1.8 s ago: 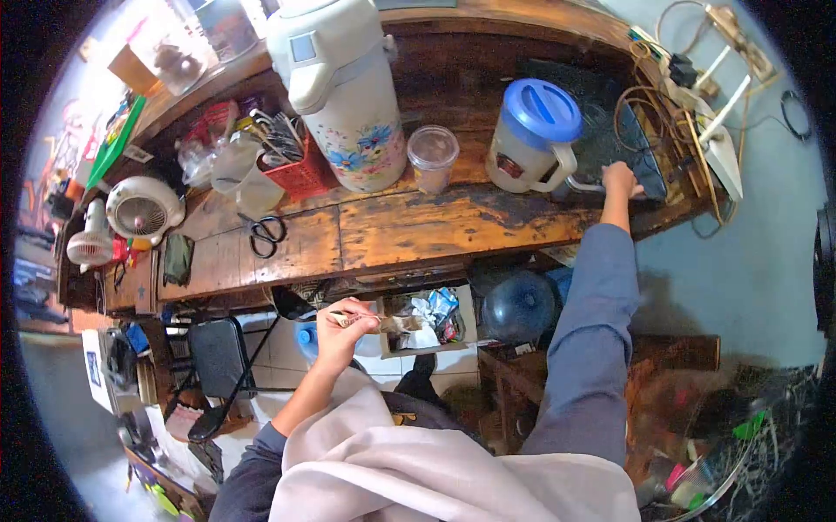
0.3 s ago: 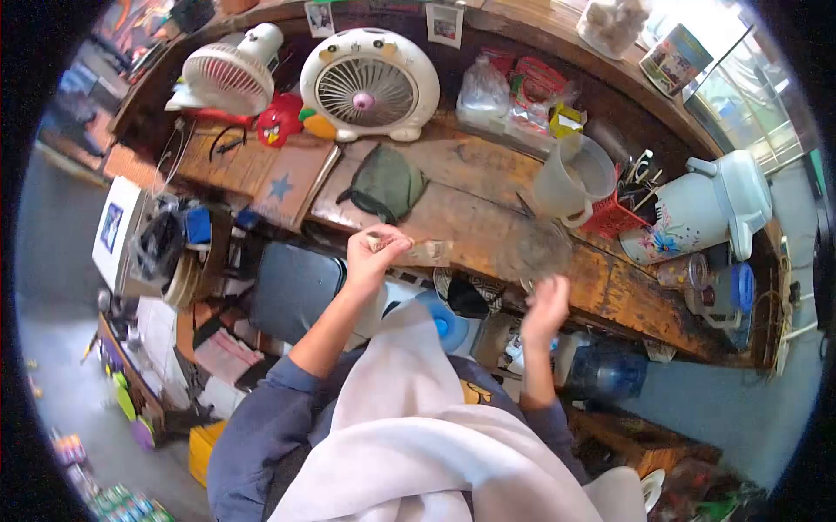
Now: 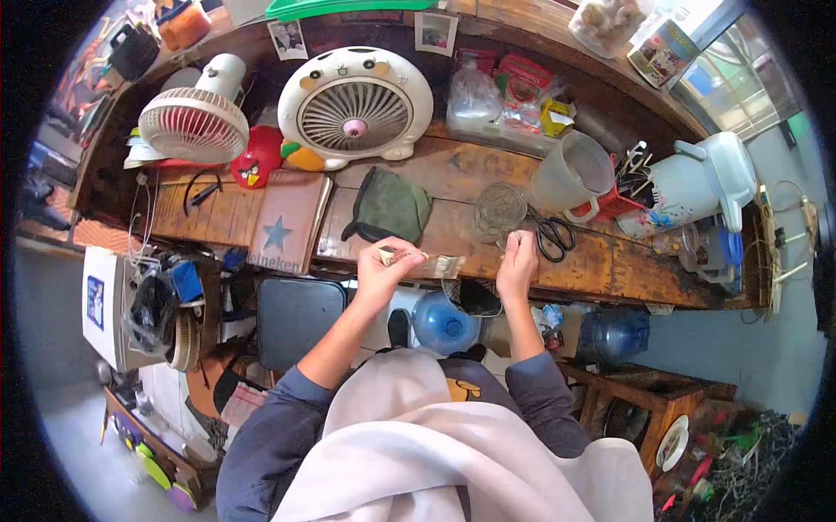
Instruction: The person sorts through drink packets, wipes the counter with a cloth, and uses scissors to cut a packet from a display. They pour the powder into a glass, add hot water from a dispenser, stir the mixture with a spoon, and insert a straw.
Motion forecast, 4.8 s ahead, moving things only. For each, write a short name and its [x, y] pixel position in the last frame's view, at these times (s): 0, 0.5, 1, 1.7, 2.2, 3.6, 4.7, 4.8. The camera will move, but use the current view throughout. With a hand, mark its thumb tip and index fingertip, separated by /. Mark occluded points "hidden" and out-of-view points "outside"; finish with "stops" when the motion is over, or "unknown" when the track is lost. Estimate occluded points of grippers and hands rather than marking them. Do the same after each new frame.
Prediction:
drink powder packet: [428, 265] [473, 255] [503, 228] [499, 213] [512, 211] [519, 206] [509, 260] [508, 283]
left hand: [419, 257]/[418, 254] [467, 245]/[465, 244] [483, 214]/[481, 204] [506, 205]/[503, 196] [507, 209]/[510, 197] [514, 206]/[509, 193] [481, 267]/[482, 239] [483, 289]/[485, 266]
right hand: [514, 234]/[515, 234] [495, 262]/[502, 248] [517, 237]/[525, 229] [520, 202]/[524, 201] [516, 224]/[522, 220] [533, 204]/[534, 197] [513, 299]/[513, 286] [509, 316]/[511, 303]

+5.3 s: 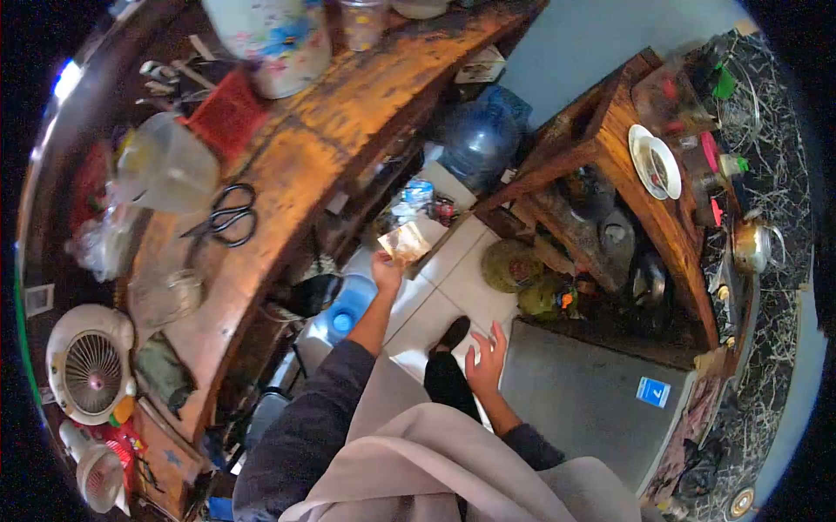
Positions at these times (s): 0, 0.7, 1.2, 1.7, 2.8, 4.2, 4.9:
grey fridge door: [588, 398] [663, 426] [636, 454] [560, 494] [548, 501] [632, 437] [692, 402]
round translucent sugar container: hidden hidden hidden hidden [632, 404] [645, 296] [685, 341]
round purple lid: hidden hidden hidden hidden [636, 408] [650, 289] [687, 341]
left hand: [403, 258]/[390, 252] [677, 373]/[680, 365] [649, 378]/[641, 381] [629, 398]/[628, 398] [641, 397]/[638, 391] [658, 261]/[644, 270] [698, 314]/[674, 289]
right hand: [473, 348]/[474, 333] [692, 369]/[696, 378] [658, 405]/[657, 413] [555, 513]/[557, 519] [630, 413]/[618, 413] [686, 428]/[703, 438] [700, 352]/[691, 319]

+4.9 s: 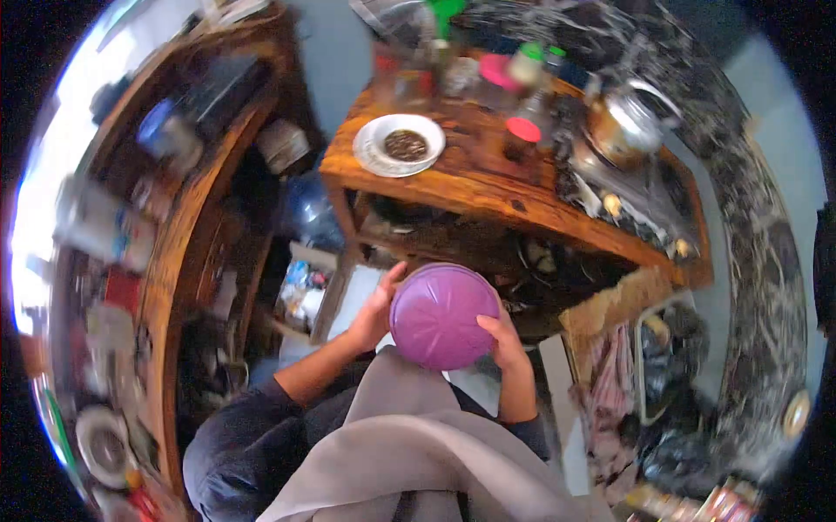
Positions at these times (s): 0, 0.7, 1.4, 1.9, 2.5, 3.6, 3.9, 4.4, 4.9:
round translucent sugar container: [444, 316] [216, 450] [135, 425] [160, 400] [153, 424] stops
round purple lid: [443, 316] [240, 423] [121, 396] [136, 308] stops
metal spoon: hidden hidden hidden hidden [96, 322] [152, 392] [147, 390] [130, 370] [120, 373]
left hand: [383, 287]/[408, 263] [202, 455]/[212, 415] [148, 442]/[146, 408] [156, 434]/[158, 403] [154, 457]/[151, 424] stops
right hand: [480, 319]/[478, 279] [194, 431]/[170, 408] [123, 425]/[107, 416] [140, 262]/[144, 245] [84, 335]/[82, 332] [122, 390]/[124, 387] [116, 385]/[118, 382] [101, 364]/[103, 361] [99, 376]/[98, 374]

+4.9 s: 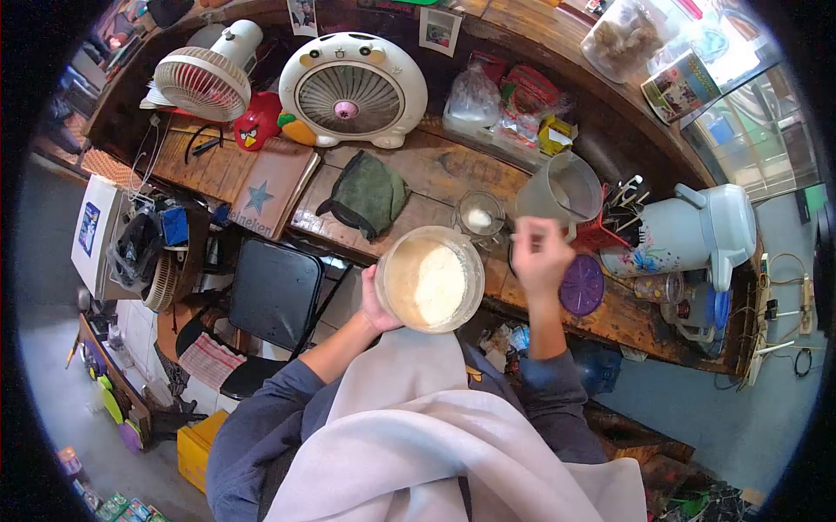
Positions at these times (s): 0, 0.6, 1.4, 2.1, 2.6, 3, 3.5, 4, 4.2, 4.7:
round translucent sugar container: [430, 279] [432, 281] hidden hidden [438, 273] [438, 273] [439, 289] [440, 293] [431, 290] [413, 295]
round purple lid: [581, 284] [581, 284] [581, 284] [581, 284] [581, 284] [581, 284] [580, 284] [493, 303] [460, 298] [440, 296]
metal spoon: [507, 224] [473, 277] [480, 275] [494, 270] [506, 259] [505, 226] [484, 233] stops
right hand: [532, 223]/[536, 220] [502, 275]/[510, 272] [506, 276]/[513, 276] [524, 272]/[531, 272] [544, 259]/[547, 259] [518, 239]/[528, 238] [587, 297]/[608, 326] [513, 343]/[505, 322] [467, 349]/[464, 318] [399, 329]/[431, 262]

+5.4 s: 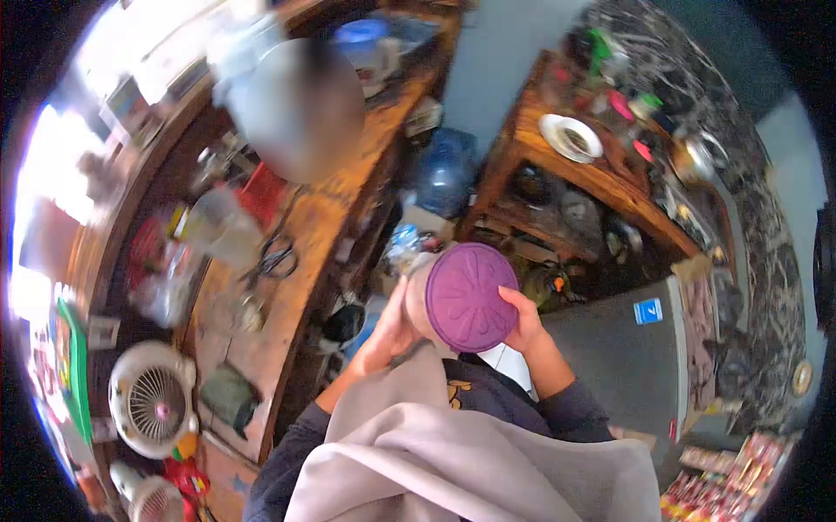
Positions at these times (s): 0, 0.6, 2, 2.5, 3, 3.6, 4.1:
grey fridge door: [614, 359] [614, 359] [589, 387] [615, 387] [659, 356] [640, 316] hidden
round translucent sugar container: [444, 300] [632, 274] [654, 331] hidden hidden hidden hidden
round purple lid: [472, 296] [653, 270] [665, 327] hidden hidden hidden hidden
left hand: [401, 275]/[436, 276] [624, 271]/[618, 266] [665, 321]/[658, 326] [654, 325]/[651, 331] [632, 291]/[631, 289] [542, 297]/[534, 285] [299, 354]/[277, 349]
right hand: [502, 286]/[477, 283] [676, 279]/[683, 279] [602, 350]/[608, 356] [608, 326]/[621, 327] [646, 288]/[664, 288] [593, 295]/[596, 282] [324, 325]/[309, 309]

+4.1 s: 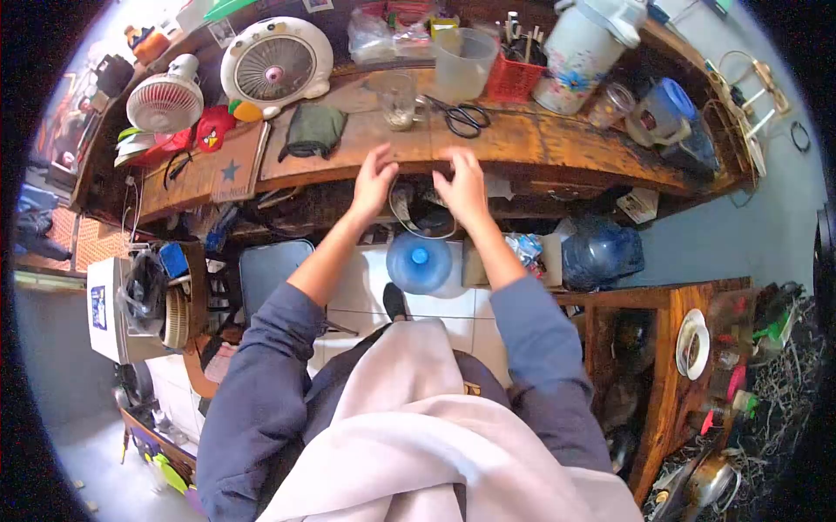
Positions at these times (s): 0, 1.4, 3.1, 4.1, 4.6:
clear glass mug: [397, 102] [605, 78] stops
left hand: [397, 167]/[391, 147] [639, 9]/outside [639, 7]/outside [634, 5]/outside [635, 5]/outside
right hand: [437, 178]/[446, 157] [603, 75]/[623, 99] [634, 81]/[620, 92] stops

